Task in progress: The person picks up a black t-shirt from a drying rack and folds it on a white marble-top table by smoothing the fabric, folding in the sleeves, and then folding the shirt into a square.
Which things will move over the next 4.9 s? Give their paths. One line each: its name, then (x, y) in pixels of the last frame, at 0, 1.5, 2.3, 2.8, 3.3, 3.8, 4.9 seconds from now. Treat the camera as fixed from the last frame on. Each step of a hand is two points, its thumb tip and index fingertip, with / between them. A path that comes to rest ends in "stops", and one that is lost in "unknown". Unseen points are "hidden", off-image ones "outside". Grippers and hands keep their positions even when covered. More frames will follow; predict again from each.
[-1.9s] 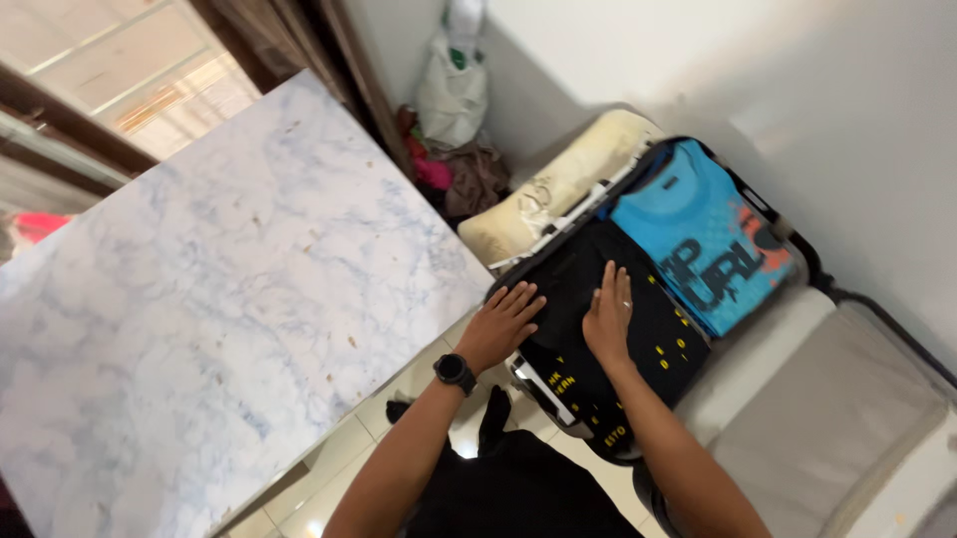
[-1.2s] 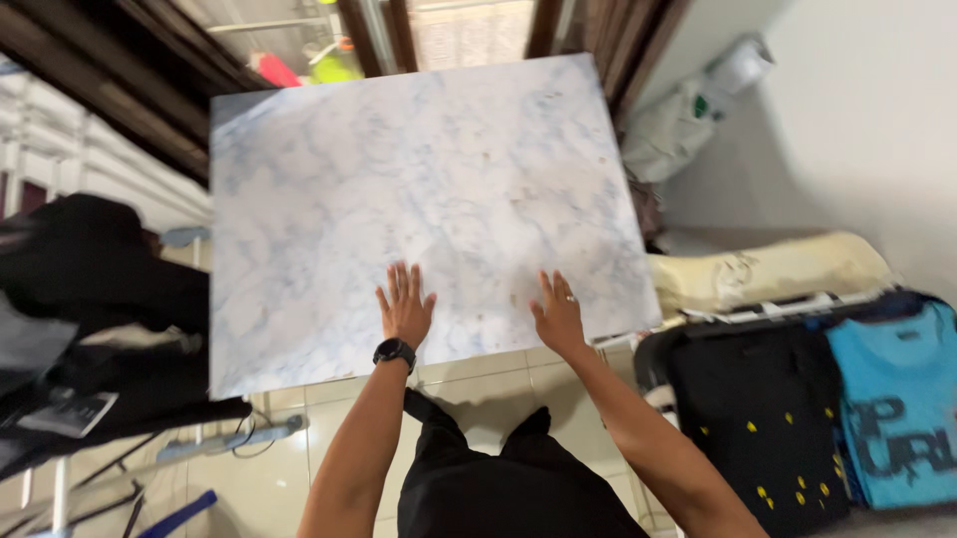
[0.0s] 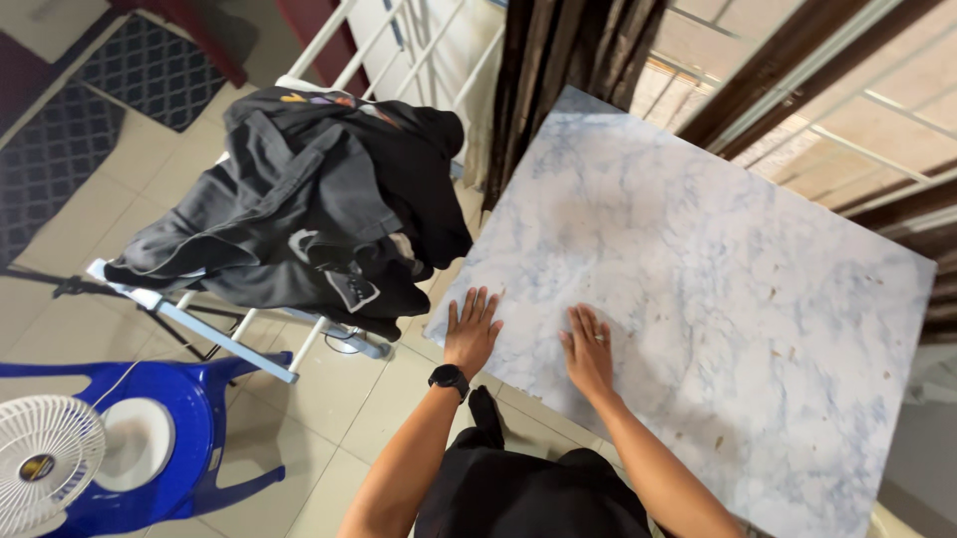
black t-shirt with white graphic patches: (277, 227) (393, 242) (494, 252) (657, 301) (682, 323) (711, 383) (653, 344)
left hand: (499, 322)/(494, 294) (524, 301)/(523, 281) (621, 298)/(620, 280) (599, 374)/(614, 331) (607, 344)/(624, 329) (665, 439)/(654, 435) (572, 249)/(570, 235)
right hand: (563, 335)/(572, 309) (493, 348)/(500, 301) (677, 275)/(650, 268) (844, 355)/(825, 340) (855, 413)/(863, 399) (904, 421)/(901, 401) (848, 362)/(881, 333)

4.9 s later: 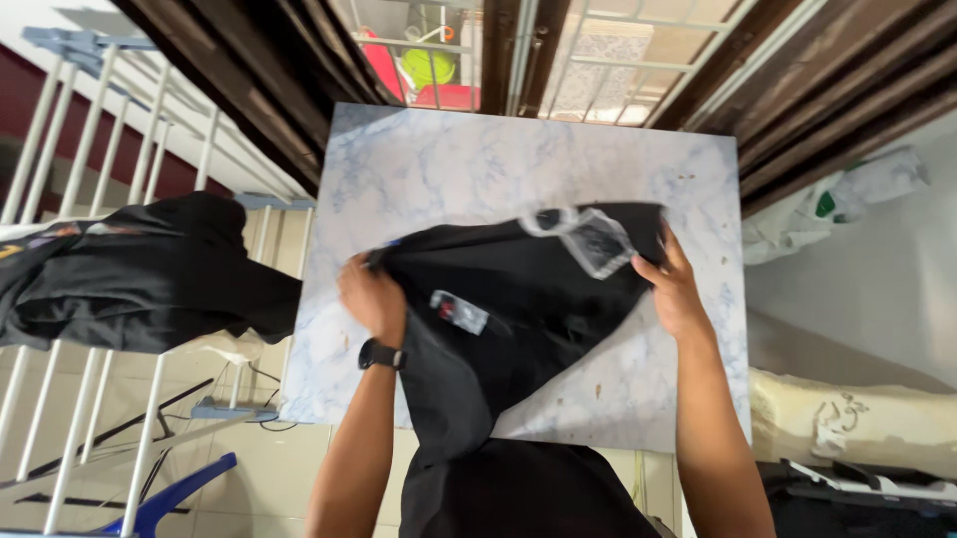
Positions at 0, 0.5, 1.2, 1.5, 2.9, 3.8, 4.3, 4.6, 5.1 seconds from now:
black t-shirt with white graphic patches: (508, 306) (433, 293) (496, 315) (520, 333) (478, 219) (515, 248) (513, 253) (512, 252) (517, 286)
left hand: (376, 267)/(367, 256) (334, 280)/(328, 260) (425, 261)/(425, 264) (452, 308)/(452, 317) (289, 66)/(294, 62) (355, 317)/(357, 308) (347, 299)/(315, 281) (341, 322)/(316, 300) (346, 318)/(318, 308)
right hand: (635, 262)/(655, 222) (521, 286)/(534, 260) (656, 326)/(664, 321) (676, 359)/(664, 369) (788, 168)/(787, 161) (727, 304)/(723, 303) (637, 293)/(664, 270) (695, 328)/(699, 306) (711, 337)/(707, 319)

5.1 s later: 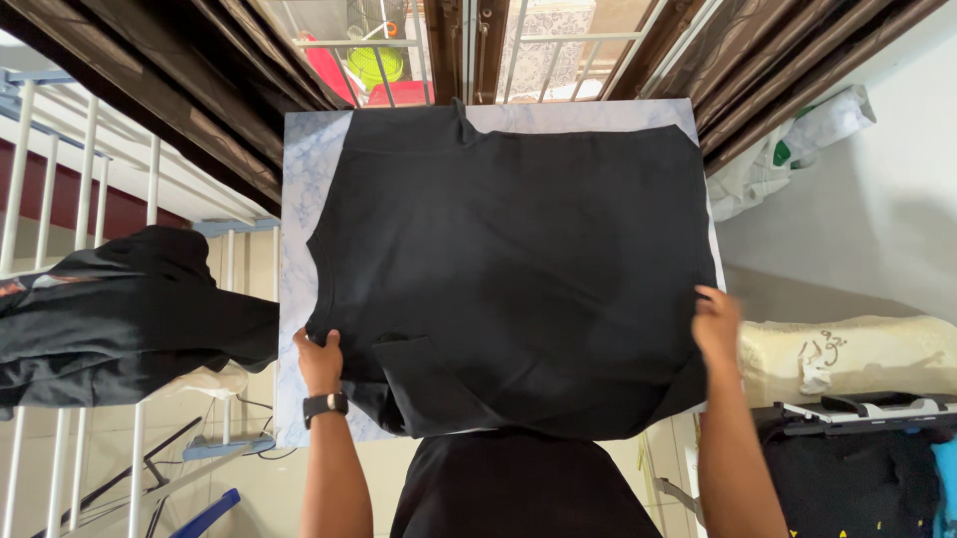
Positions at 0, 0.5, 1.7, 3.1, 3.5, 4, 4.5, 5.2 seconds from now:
black t-shirt with white graphic patches: (505, 276) (500, 285) (509, 283) (502, 267) (502, 268) (498, 273) (504, 310) (498, 319)
left hand: (334, 333)/(302, 328) (323, 380)/(282, 374) (302, 249)/(293, 239) (344, 172)/(332, 161) (362, 154)/(329, 129) (322, 177)/(315, 166) (318, 305)/(319, 293) (300, 343)/(312, 340)
right hand: (704, 299)/(699, 282) (588, 306)/(603, 285) (572, 246)/(582, 221) (655, 161)/(668, 138) (603, 144)/(596, 114) (646, 160)/(649, 152) (660, 243)/(670, 231) (661, 259)/(669, 244)

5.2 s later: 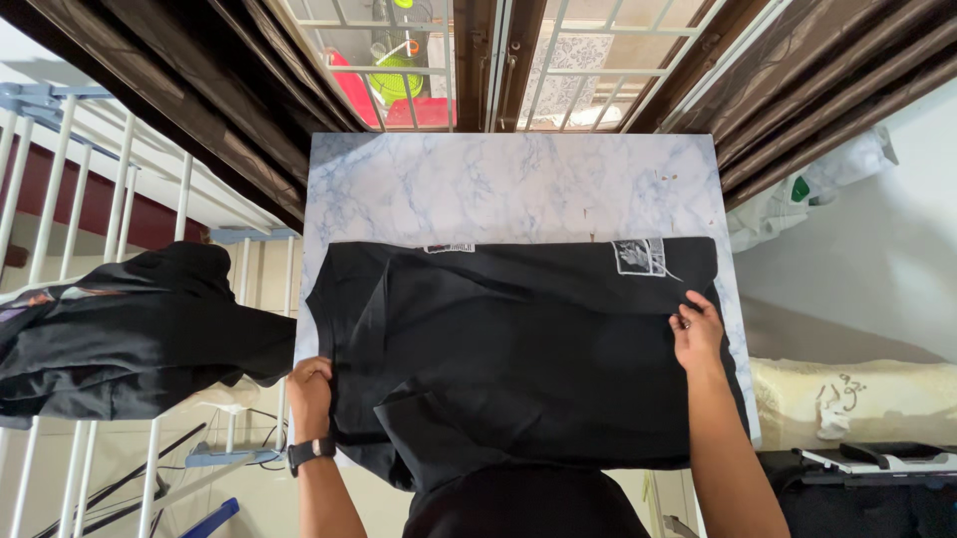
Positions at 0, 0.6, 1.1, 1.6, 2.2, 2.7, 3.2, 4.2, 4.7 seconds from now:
left hand: (319, 370)/(331, 368) (375, 308)/(376, 288) (361, 328)/(349, 319) (352, 310)/(343, 313) (345, 330)/(336, 330) (346, 353)/(328, 346) (363, 397)/(345, 368) (336, 302)/(327, 301) (330, 253)/(325, 263)
right hand: (681, 303)/(690, 288) (672, 308)/(678, 294) (673, 306)/(677, 293) (681, 302)/(686, 292) (707, 296)/(714, 283) (692, 321)/(699, 308) (552, 347)/(541, 346) (493, 350)/(491, 333) (537, 303)/(537, 275)

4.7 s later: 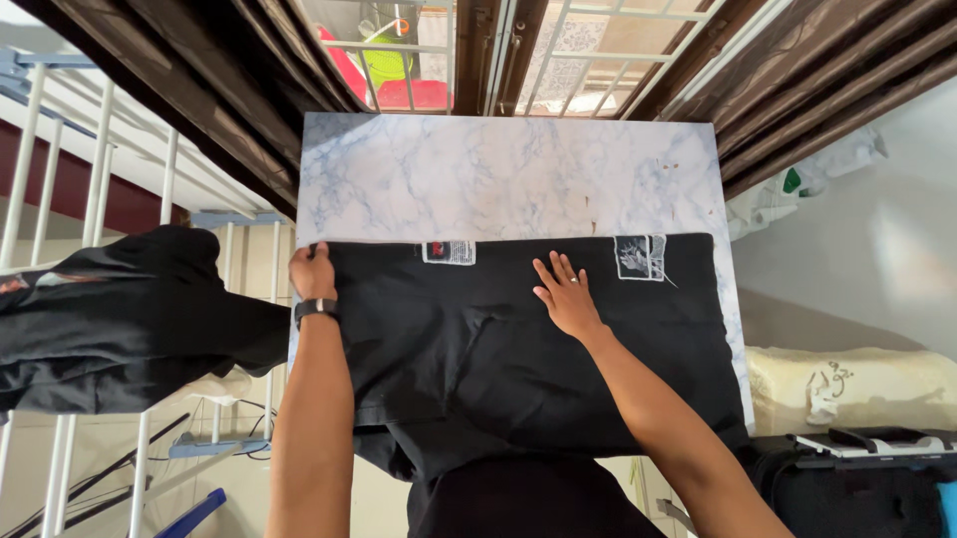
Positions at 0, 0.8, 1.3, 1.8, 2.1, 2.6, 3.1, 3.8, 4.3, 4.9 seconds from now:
left hand: (324, 241)/(318, 251) (457, 285)/(442, 258) (451, 285)/(435, 258) (417, 314)/(411, 297) (353, 364)/(345, 354) (359, 394)/(335, 380) (366, 402)/(341, 386) (320, 316)/(319, 310) (342, 334)/(343, 335) (342, 342)/(342, 339)
right hand: (536, 290)/(536, 262) (539, 288)/(542, 257) (616, 281)/(623, 250) (662, 271)/(681, 253) (536, 325)/(533, 313) (440, 396)/(439, 377) (456, 393)/(451, 385) (475, 301)/(477, 285) (474, 321)/(474, 327) (470, 323)/(471, 324)

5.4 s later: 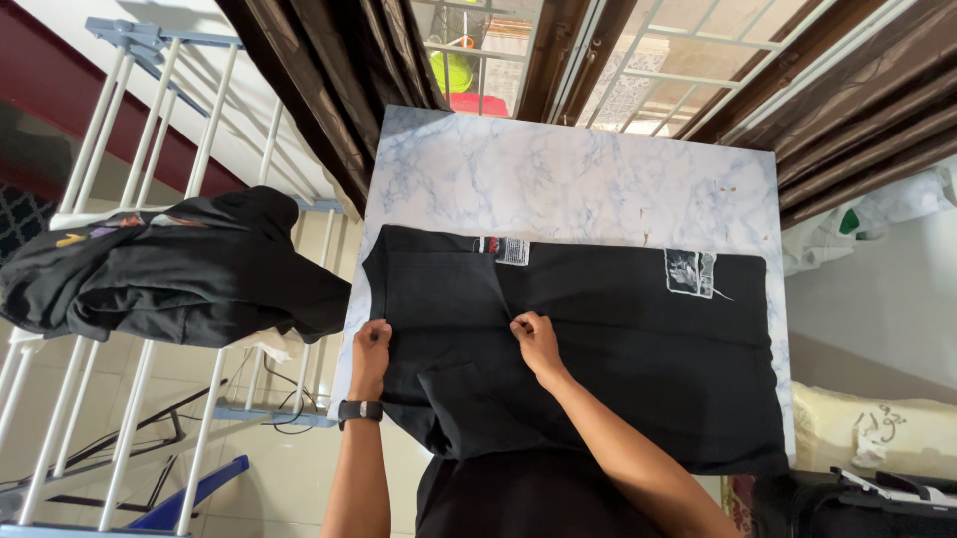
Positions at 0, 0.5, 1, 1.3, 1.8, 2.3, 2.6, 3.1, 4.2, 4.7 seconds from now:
black t-shirt with white graphic patches: (565, 350) (564, 352) (563, 341) (565, 332) (572, 312) stops
left hand: (389, 327)/(389, 324) (448, 410)/(426, 380) (432, 352)/(432, 355) (423, 327)/(416, 323) (435, 246)/(416, 243) (456, 249)/(424, 225) (392, 322)/(375, 322) (383, 346)/(373, 347) (417, 287)/(408, 286) (414, 289)/(409, 289)
right hand: (511, 323)/(513, 323) (662, 390)/(658, 375) (710, 479)/(703, 437) (775, 446)/(765, 424) (779, 315)/(791, 323) (773, 300)/(793, 297) (768, 340)/(783, 345) (775, 340)/(777, 351) (588, 317)/(597, 287) (702, 296)/(717, 272)

